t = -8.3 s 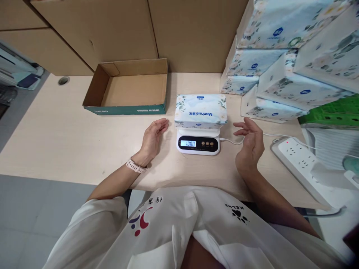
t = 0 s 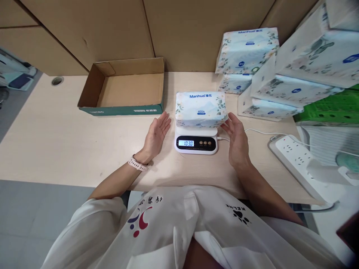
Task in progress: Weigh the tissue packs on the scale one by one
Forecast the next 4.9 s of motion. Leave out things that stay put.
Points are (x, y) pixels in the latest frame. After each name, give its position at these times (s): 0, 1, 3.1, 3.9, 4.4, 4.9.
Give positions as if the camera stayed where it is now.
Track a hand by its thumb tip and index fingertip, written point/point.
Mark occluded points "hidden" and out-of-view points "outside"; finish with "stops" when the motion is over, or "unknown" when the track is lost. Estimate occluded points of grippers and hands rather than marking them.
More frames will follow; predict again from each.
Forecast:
white floral Manhua tissue pack: (201, 109) (201, 109) (193, 100) (125, 87) (114, 76) (114, 76)
white floral Manhua tissue pack: (246, 52) (246, 52) (246, 52) (246, 52) (246, 52) (224, 82)
left hand: (155, 115)/(167, 110) (156, 115)/(168, 111) (171, 101)/(174, 76) (134, 93)/(121, 73) (212, 45)/(206, 49) unknown

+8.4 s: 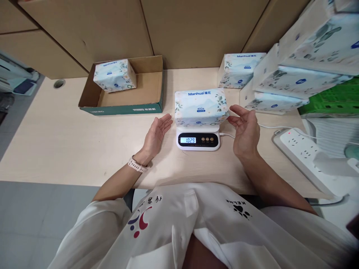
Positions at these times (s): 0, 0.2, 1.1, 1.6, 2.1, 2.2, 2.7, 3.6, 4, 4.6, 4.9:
white floral Manhua tissue pack: (200, 108) (200, 108) (170, 64) (140, 70) (144, 67) (143, 71) (144, 71) (141, 70) stops
white floral Manhua tissue pack: (239, 70) (239, 70) (239, 70) (239, 70) (239, 70) (239, 70) (239, 70) (226, 75) (215, 77) (203, 97) (201, 107)
left hand: (157, 114)/(171, 115) (157, 114)/(171, 114) (145, 85)/(143, 61) (144, 81)/(123, 63) (142, 73)/(133, 58) (137, 68)/(132, 62) (144, 79)/(138, 64) (194, 63)/(192, 67) (203, 61)/(198, 76) (187, 99)/(196, 106) (176, 107)/(186, 109)
right hand: (255, 107)/(233, 107) (256, 109)/(232, 107) (193, 96)/(199, 61) (153, 95)/(153, 84) (154, 94)/(155, 93) (154, 95)/(155, 92) (155, 94)/(155, 91) (225, 42)/(232, 46) (225, 52)/(228, 60) (224, 86)/(226, 71) (224, 102)/(224, 90)

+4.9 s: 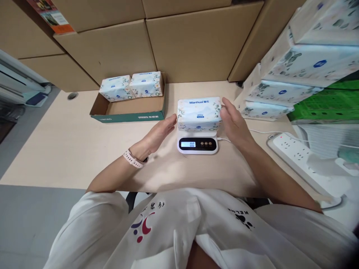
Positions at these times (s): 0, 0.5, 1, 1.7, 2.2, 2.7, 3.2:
left hand: (178, 113)/(186, 116) (170, 128)/(173, 123) (168, 128)/(173, 124) (167, 128)/(171, 124) (167, 128)/(171, 125) (167, 128)/(171, 125) (167, 129)/(170, 135)
right hand: (219, 109)/(219, 100) (236, 126)/(234, 109) (235, 126)/(229, 113) (234, 126)/(226, 116) (234, 127)/(225, 116) (234, 127)/(225, 117) (236, 126)/(229, 113)

